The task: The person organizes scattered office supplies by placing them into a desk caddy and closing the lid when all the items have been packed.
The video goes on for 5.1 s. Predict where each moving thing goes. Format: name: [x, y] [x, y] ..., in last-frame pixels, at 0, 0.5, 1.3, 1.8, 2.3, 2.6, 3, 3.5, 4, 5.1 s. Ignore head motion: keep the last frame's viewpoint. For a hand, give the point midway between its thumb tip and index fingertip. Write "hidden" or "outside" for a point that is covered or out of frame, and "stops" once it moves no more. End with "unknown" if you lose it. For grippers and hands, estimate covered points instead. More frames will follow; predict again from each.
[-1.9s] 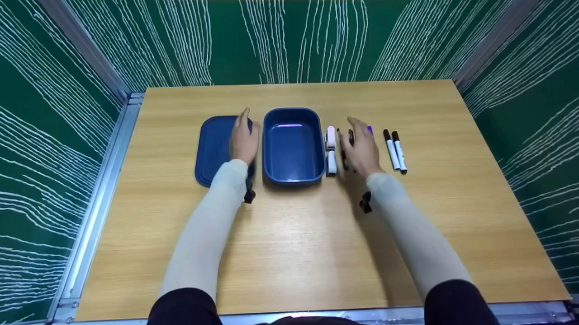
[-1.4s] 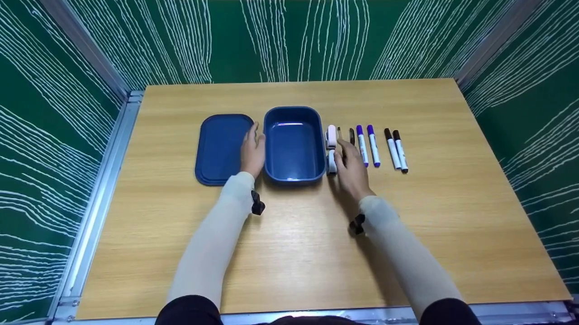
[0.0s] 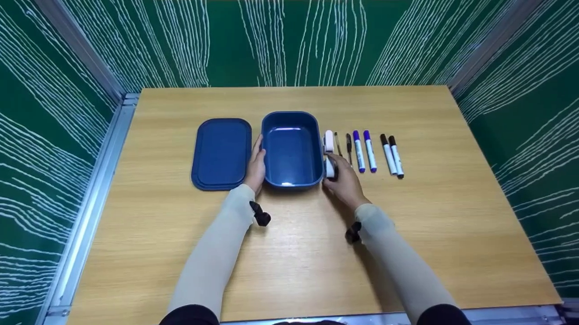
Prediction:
pale blue mini stapler: [329, 168] [330, 168] [331, 168] [331, 168] [332, 166] [331, 164] [331, 162] [333, 161] [333, 159] [325, 157]
right hand: [338, 164] [337, 165] [339, 165] [339, 165] [341, 162] [341, 161] [339, 159] [342, 158] [342, 156] [332, 154]

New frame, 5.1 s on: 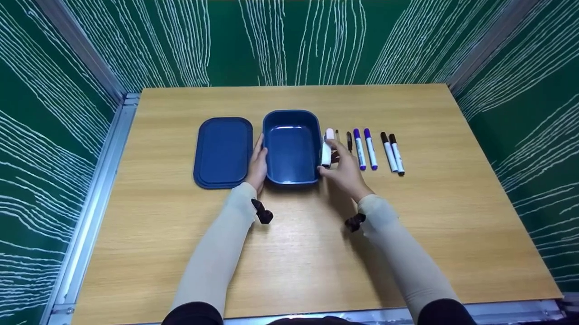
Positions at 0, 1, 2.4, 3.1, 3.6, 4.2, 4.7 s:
pale blue mini stapler: [326, 155] [309, 155] [293, 159] [286, 161] [284, 162] stops
right hand: [333, 152] [317, 153] [300, 157] [294, 158] [292, 160] stops

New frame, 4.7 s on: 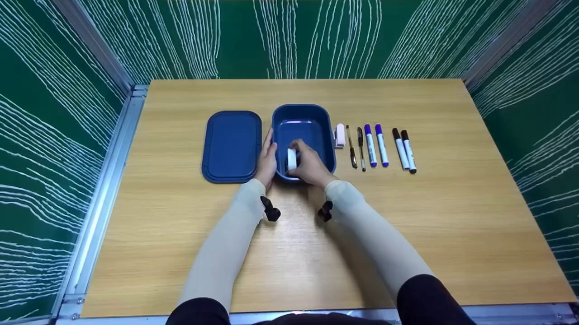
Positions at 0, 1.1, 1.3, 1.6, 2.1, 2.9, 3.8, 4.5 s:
right hand: [300, 159] [298, 159] [298, 159] [297, 159] [296, 161] [307, 141] [350, 131] [348, 134]

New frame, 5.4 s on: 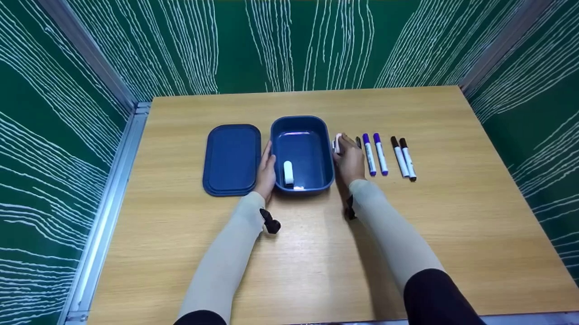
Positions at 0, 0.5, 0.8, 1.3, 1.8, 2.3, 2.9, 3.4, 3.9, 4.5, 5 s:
pink mini stapler: [337, 144] [338, 141] [338, 136] [335, 126] [325, 121] [307, 125] [291, 131] [289, 135] [286, 141] [285, 143] [284, 145]
right hand: [347, 142] [348, 141] [348, 136] [346, 127] [335, 122] [318, 126] [303, 131] [300, 136] [297, 141] [296, 144] [295, 148]

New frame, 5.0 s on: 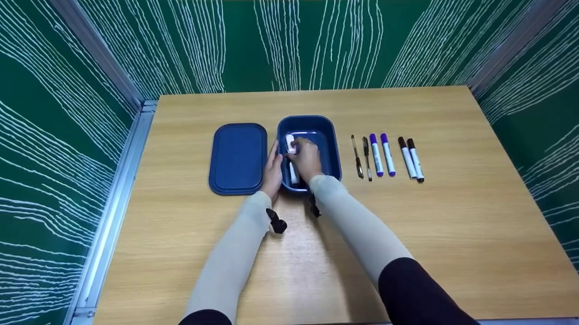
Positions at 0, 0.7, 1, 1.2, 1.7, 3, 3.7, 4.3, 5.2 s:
right hand: [301, 148] [301, 148] [301, 147] [300, 145] [319, 122] [367, 146] [365, 150] [365, 148] [365, 144]

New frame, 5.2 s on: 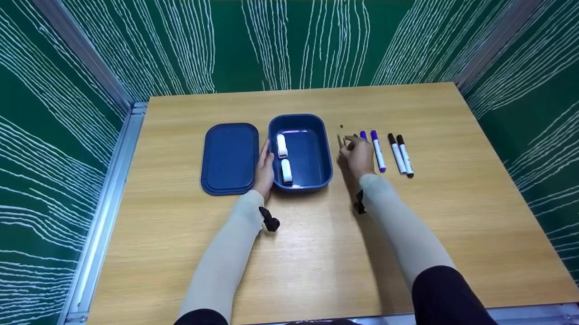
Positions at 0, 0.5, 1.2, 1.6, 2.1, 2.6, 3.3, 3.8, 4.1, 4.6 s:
clear pen with black cap: [345, 146] [342, 144] [339, 140] [330, 137] [321, 137] [309, 141] [300, 152] [298, 155] [295, 158] [294, 160]
right hand: [355, 141] [353, 138] [349, 133] [340, 130] [330, 130] [320, 134] [311, 143] [308, 145] [305, 147] [303, 150]

